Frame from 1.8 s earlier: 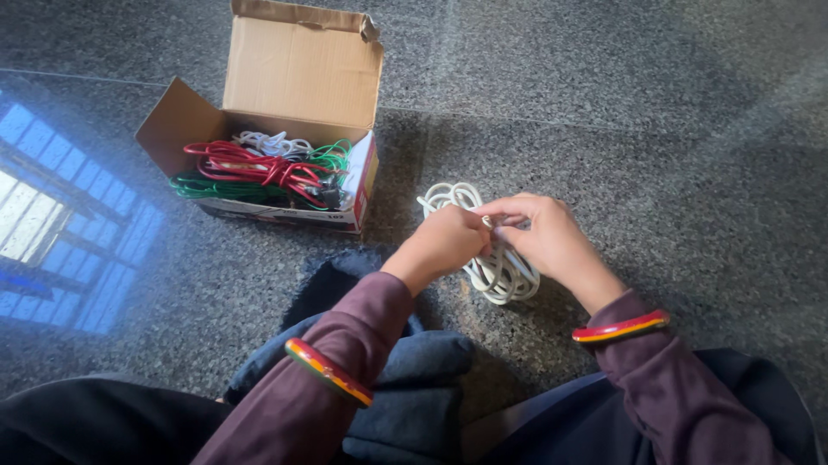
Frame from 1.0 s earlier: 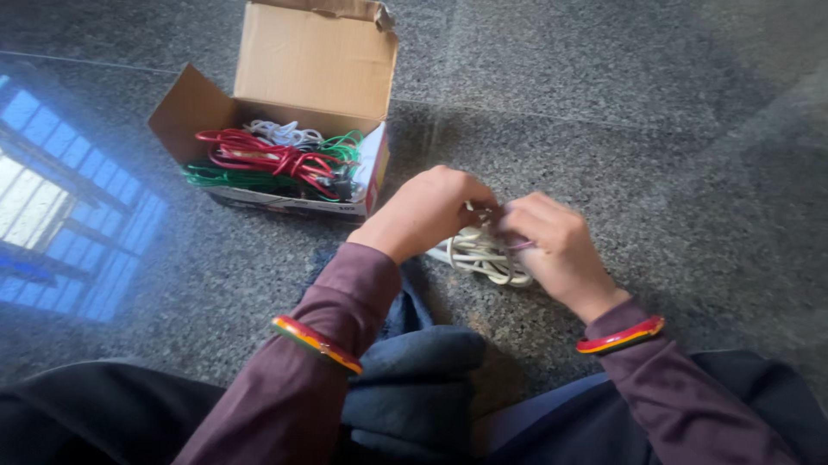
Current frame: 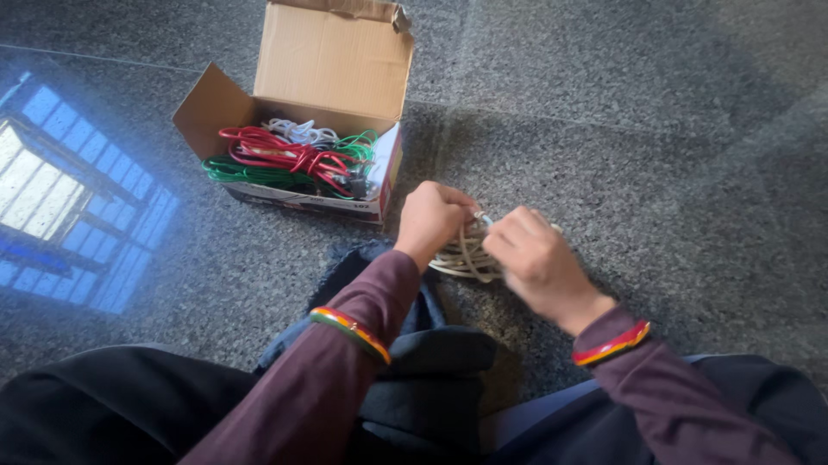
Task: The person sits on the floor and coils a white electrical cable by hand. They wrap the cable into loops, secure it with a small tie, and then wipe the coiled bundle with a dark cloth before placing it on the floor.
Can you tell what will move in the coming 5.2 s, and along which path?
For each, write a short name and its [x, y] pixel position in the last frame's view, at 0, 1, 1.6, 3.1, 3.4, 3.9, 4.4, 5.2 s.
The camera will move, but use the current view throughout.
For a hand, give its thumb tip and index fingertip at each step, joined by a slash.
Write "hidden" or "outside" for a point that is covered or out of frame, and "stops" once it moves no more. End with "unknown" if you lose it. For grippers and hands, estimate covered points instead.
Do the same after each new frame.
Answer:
white electrical cable: [476, 251] [480, 238] [489, 238] [494, 250] [496, 251] [483, 251] [500, 256] [499, 259]
left hand: [466, 207]/[471, 206] [471, 251]/[470, 223] [488, 249]/[481, 212] [494, 219]/[498, 213] [500, 222]/[501, 212] [497, 209]/[492, 207] [510, 227]/[508, 225] [468, 266]/[494, 193]
right hand: [502, 247]/[490, 246] [500, 251]/[487, 185] [497, 256]/[506, 222] [517, 228]/[524, 218] [528, 213]/[529, 220] [499, 239]/[509, 231] [518, 231]/[497, 194] [505, 228]/[502, 218]

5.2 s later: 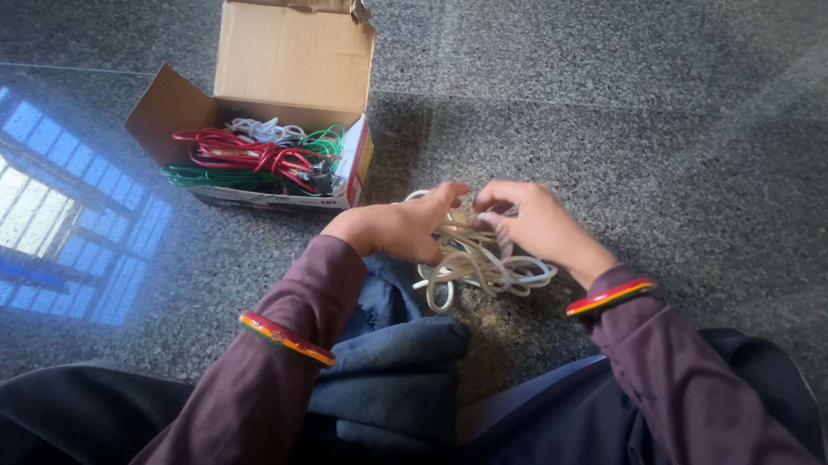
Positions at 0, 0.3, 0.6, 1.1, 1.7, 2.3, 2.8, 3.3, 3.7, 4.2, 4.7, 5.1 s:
white electrical cable: [476, 252] [478, 254] [479, 252] [469, 244] [463, 201] [462, 236] [473, 201] [491, 198] [514, 247] [457, 243] [443, 244] [443, 241]
left hand: [444, 261]/[467, 186] [472, 259]/[474, 193] [459, 290]/[471, 222] [470, 282]/[461, 243] [454, 219]/[445, 212] [481, 248]/[484, 249] [480, 216]/[457, 213] [498, 229]/[478, 218] [492, 275]/[489, 252] [462, 268]/[454, 260] [455, 261]/[440, 211] [460, 236]/[460, 234]
right hand: [480, 220]/[477, 210] [486, 205]/[485, 202] [486, 205]/[485, 201] [484, 193]/[481, 186] [506, 211]/[501, 193] [571, 91]/[535, 156] [576, 152]/[572, 220] [584, 173]/[565, 168] [523, 196]/[515, 209] [492, 238]/[493, 229] [465, 267]/[462, 256] [463, 261]/[457, 258]

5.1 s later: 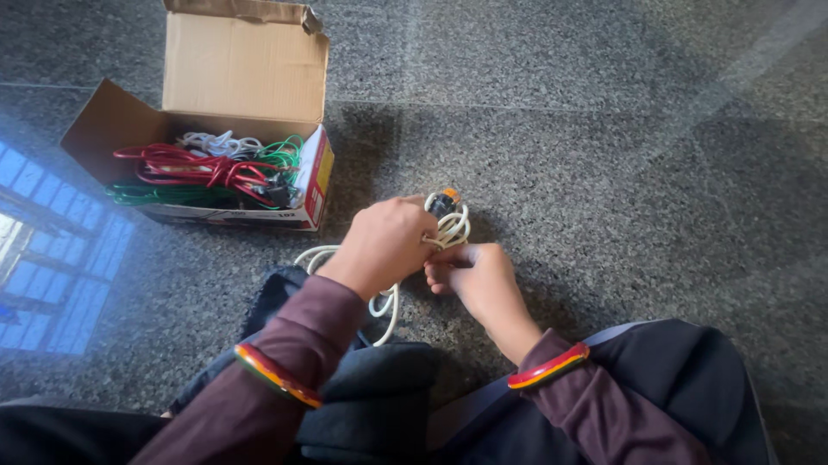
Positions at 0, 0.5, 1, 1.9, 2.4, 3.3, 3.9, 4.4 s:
left hand: [427, 243]/[427, 241] [433, 241]/[429, 235] [437, 237]/[424, 225] [437, 246]/[419, 243] [434, 248]/[423, 239] [436, 242]/[422, 228] [440, 246]/[447, 242] [452, 256]/[449, 255]
right hand: [433, 267]/[427, 264] [450, 237]/[450, 230] [453, 227]/[450, 224] [449, 248]/[446, 266] [441, 255]/[438, 259] [453, 244]/[448, 247] [460, 231]/[452, 233] [468, 238]/[455, 242]

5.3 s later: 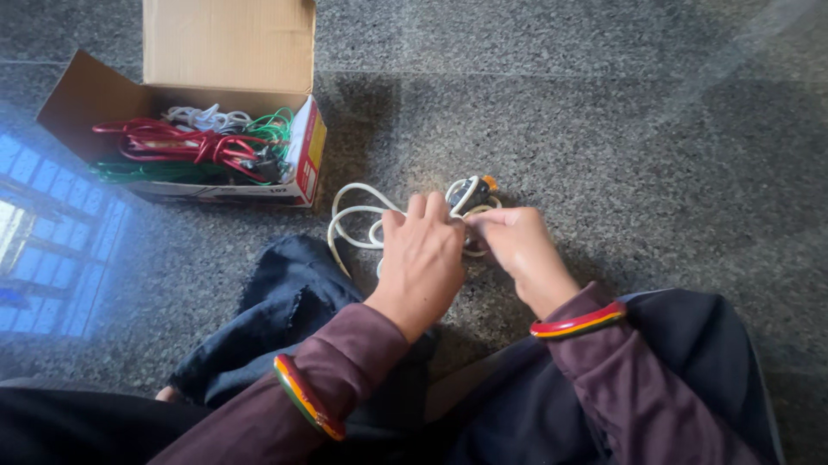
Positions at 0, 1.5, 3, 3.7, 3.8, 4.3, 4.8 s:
white electrical cable: [422, 227] [364, 152] [487, 176] [459, 152] [472, 178] [428, 197] [453, 136]
dark blue cloth: [308, 344] [308, 344] [501, 299] [447, 317] [470, 316] [438, 338] [436, 308]
left hand: [453, 250]/[454, 244] [393, 154]/[383, 145] [497, 188]/[448, 125] [436, 148]/[438, 120] [446, 157]/[455, 135] [403, 144]/[380, 137] [442, 131]/[448, 156]
right hand: [474, 222]/[463, 224] [321, 437]/[302, 356] [538, 111]/[520, 76] [489, 153]/[464, 114] [511, 146]/[460, 133] [427, 220]/[430, 172] [457, 198]/[488, 112]

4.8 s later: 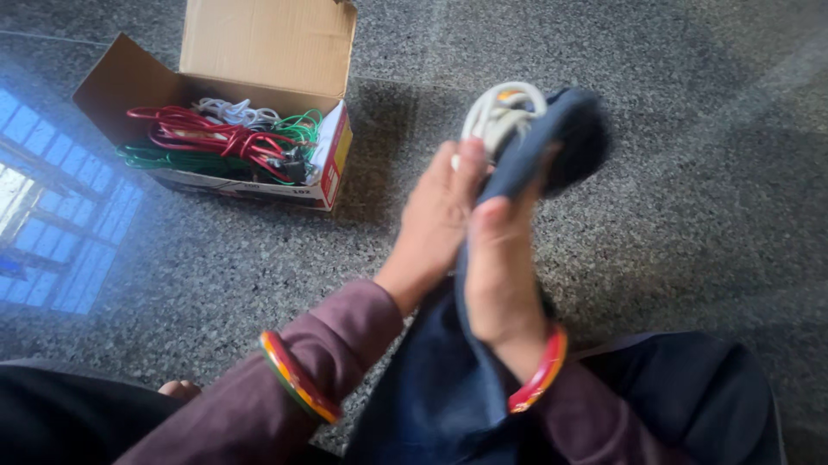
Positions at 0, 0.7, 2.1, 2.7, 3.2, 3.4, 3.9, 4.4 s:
white electrical cable: [489, 152] [494, 167] [405, 117] [363, 152] [465, 168] [449, 170] [429, 171] [475, 182]
dark blue cloth: [459, 323] [475, 315] [393, 291] [547, 304] [486, 295] [472, 321] [469, 333] [485, 317]
left hand: [477, 146]/[476, 170] [487, 165]/[470, 164] [375, 76]/[409, 97] [318, 78]/[372, 87] [439, 126]/[469, 141] [415, 117]/[456, 131] [394, 104]/[442, 128] [465, 135]/[486, 138]
right hand: [497, 215]/[529, 132] [565, 168]/[490, 147] [455, 294]/[428, 241] [645, 296]/[564, 213] [451, 253]/[445, 218] [462, 277]/[433, 251] [449, 268]/[436, 206] [472, 242]/[459, 207]

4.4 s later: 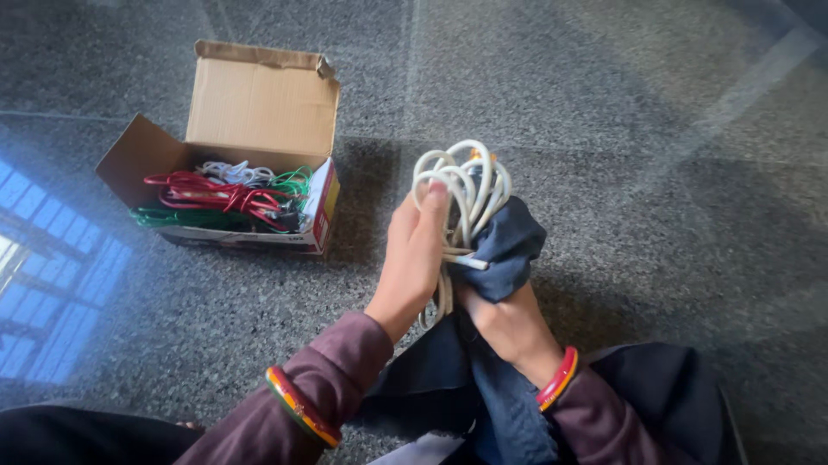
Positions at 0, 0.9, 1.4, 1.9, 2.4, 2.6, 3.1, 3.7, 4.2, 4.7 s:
white electrical cable: [455, 226] [455, 201] [468, 197] [453, 190] [385, 174] [387, 167] [409, 209] [401, 212] [449, 234] [465, 240]
dark blue cloth: [472, 346] [466, 316] [479, 319] [482, 328] [459, 319] [467, 305] [466, 273] [289, 295] [296, 294] [296, 294]
left hand: [444, 187]/[463, 188] [467, 194]/[460, 165] [508, 182]/[474, 141] [503, 179]/[467, 138] [393, 130]/[375, 122] [391, 116]/[378, 107] [376, 135]/[408, 157] [383, 151]/[390, 158] [435, 177]/[443, 184] [461, 183]/[457, 183]
right hand: [456, 278]/[444, 248] [432, 297]/[437, 266] [473, 260]/[461, 218] [476, 259]/[462, 208] [472, 258]/[428, 264] [499, 234]/[454, 237] [466, 256]/[470, 239] [431, 258]/[415, 268] [476, 218]/[441, 200] [467, 241]/[458, 199]

